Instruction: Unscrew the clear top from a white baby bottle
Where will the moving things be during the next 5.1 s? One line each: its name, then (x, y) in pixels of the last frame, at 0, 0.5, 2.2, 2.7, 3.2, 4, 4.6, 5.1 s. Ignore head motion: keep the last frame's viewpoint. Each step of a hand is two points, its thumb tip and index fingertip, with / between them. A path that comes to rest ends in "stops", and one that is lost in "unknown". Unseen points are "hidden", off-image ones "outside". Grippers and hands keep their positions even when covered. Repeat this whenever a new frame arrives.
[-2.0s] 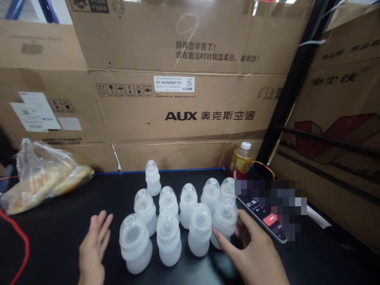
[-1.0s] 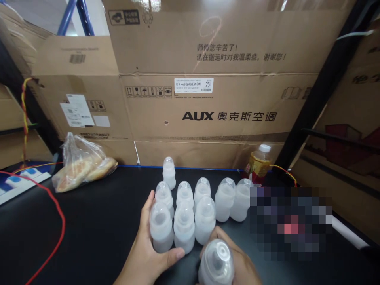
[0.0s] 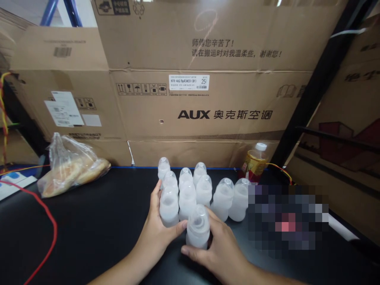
white baby bottle body: (198, 234) (194, 215) (208, 240) (206, 241) (207, 237) (208, 238) (207, 236) (207, 233)
clear bottle top: (199, 216) (194, 200) (189, 240) (189, 239) (189, 234) (187, 235) (189, 228) (184, 231)
capped white baby bottle: (169, 207) (175, 193) (176, 186) stops
capped white baby bottle: (188, 201) (189, 183) (190, 175) stops
capped white baby bottle: (204, 192) (205, 182) (206, 177) stops
capped white baby bottle: (170, 183) (175, 175) (177, 166) stops
capped white baby bottle: (186, 179) (186, 168) (185, 159) stops
capped white baby bottle: (200, 173) (200, 167) (201, 163) stops
capped white baby bottle: (222, 199) (221, 191) (222, 181) stops
left hand: (188, 218)/(161, 181) (190, 202)/(168, 175) (192, 228)/(185, 234) (203, 250)/(200, 224) (203, 254)/(200, 218) (199, 247)/(203, 221) (202, 253)/(200, 208) (195, 227)/(191, 231)
right hand: (182, 252)/(185, 226) (180, 230)/(183, 209) (200, 243)/(202, 237) (209, 242)/(207, 237) (216, 245)/(206, 233) (214, 247)/(205, 232) (214, 250)/(205, 231) (213, 245)/(207, 231)

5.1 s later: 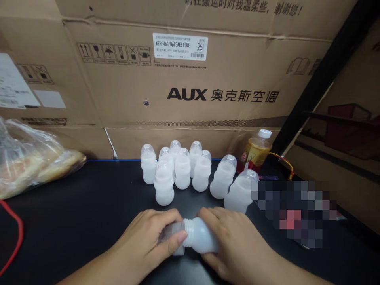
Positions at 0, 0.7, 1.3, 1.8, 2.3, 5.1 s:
white baby bottle body: (202, 236) (209, 220) (206, 211) stops
clear bottle top: (173, 238) (179, 226) (175, 231) (188, 245) (190, 256) (197, 266)
left hand: (188, 233)/(183, 236) (192, 243)/(175, 244) (173, 244)/(169, 250) (186, 268)/(173, 270) (186, 275)/(176, 278) (199, 283)/(171, 270)
right hand: (210, 250)/(202, 233) (197, 227)/(200, 215) (202, 218)/(201, 187) unknown

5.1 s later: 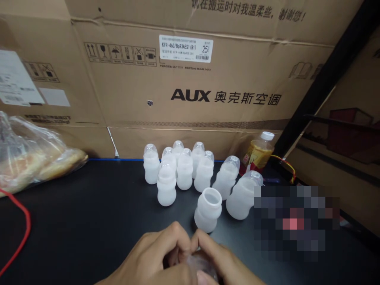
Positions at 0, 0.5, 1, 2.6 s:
clear bottle top: (200, 267) (191, 275) (196, 267) (195, 267)
right hand: (185, 284)/(188, 266) (192, 253)/(190, 284) outside/(187, 255) (204, 265)/(221, 284)

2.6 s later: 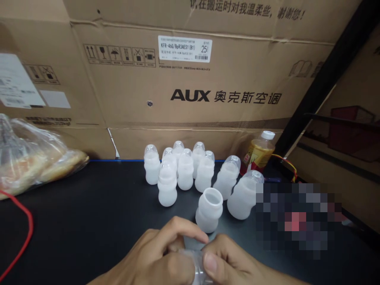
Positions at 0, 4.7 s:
left hand: outside/(191, 277) (199, 277)/(202, 250)
right hand: (206, 265)/(223, 284) (198, 255)/(187, 265)

